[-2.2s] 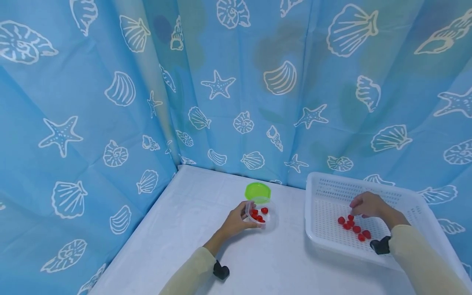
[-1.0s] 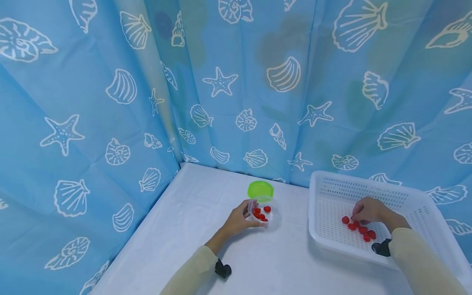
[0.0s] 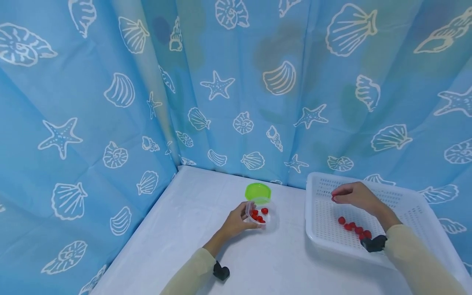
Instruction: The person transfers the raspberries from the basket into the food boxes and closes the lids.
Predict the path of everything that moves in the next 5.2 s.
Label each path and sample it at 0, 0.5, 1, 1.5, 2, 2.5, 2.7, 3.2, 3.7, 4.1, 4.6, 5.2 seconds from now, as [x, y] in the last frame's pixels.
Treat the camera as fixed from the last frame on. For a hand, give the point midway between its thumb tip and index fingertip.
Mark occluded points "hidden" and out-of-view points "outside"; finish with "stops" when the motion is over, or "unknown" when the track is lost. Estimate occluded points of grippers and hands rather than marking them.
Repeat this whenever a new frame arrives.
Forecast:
red raspberry: [333, 198] [310, 185] [275, 187] [264, 202] [261, 210] [259, 214] [259, 215] hidden hidden hidden hidden hidden
right hand: [332, 196] [310, 183] [278, 184] [265, 198] [263, 205] [260, 211] [260, 211] [265, 198] [303, 180] [328, 190] [339, 214] [338, 216]

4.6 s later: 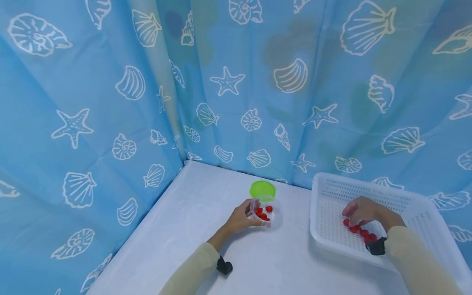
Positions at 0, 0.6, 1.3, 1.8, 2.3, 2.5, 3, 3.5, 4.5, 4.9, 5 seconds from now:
red raspberry: [347, 222] [345, 222] [344, 213] [341, 203] [327, 189] [318, 186] [289, 187] [272, 198] [263, 210] stops
right hand: [344, 215] [343, 218] [340, 208] [338, 199] [326, 186] [318, 183] [289, 184] [272, 194] [265, 207] stops

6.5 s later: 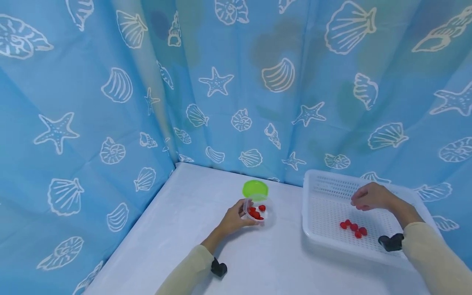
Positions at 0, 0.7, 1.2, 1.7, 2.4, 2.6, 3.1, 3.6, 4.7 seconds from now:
red raspberry: [363, 231] [363, 231] [362, 229] [362, 227] [338, 197] [321, 190] [289, 188] [270, 198] [259, 211]
right hand: [348, 201] [362, 221] unknown

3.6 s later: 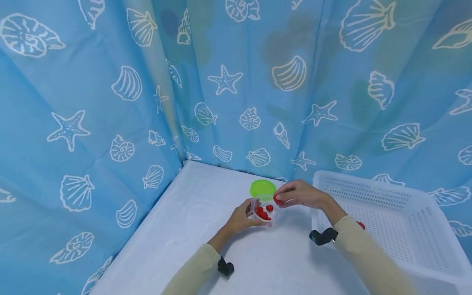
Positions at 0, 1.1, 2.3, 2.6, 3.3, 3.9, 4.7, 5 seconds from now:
red raspberry: [279, 199] [267, 211] hidden hidden hidden hidden hidden hidden
red raspberry: [362, 228] [362, 228] [362, 228] [362, 228] [362, 228] [361, 227] [361, 225] [360, 212]
right hand: [278, 194] [267, 208] [319, 193] [341, 203] [354, 217] [356, 222] [357, 222] [356, 211]

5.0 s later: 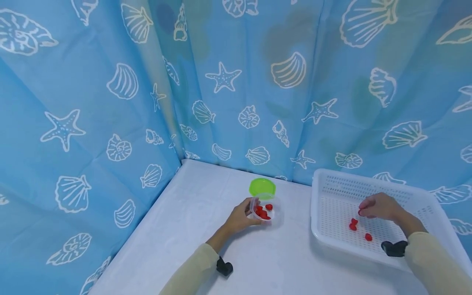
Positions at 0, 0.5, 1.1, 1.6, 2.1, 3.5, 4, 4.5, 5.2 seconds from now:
red raspberry: [361, 211] [357, 196] [326, 182] [293, 189] [274, 200] [268, 209] [272, 214] stops
right hand: [356, 210] [353, 193] [325, 181] [293, 187] [275, 196] [270, 204] [293, 185] [335, 189] [353, 213]

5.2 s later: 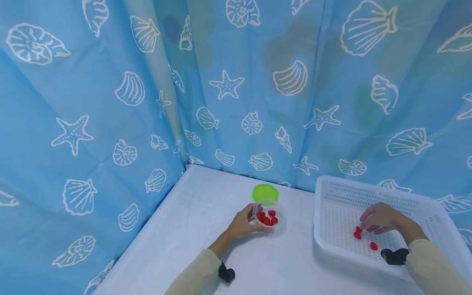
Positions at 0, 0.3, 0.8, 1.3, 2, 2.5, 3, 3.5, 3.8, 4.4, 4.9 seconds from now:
red raspberry: [359, 229] [359, 229] [359, 229] [359, 226] [346, 207] [333, 195] [323, 196] [314, 196] [306, 195] [280, 201] [270, 210]
right hand: [357, 221] [356, 224] [354, 225] [355, 224] [343, 205] [332, 194] [323, 193] [313, 193] [305, 193] [281, 198] [272, 204]

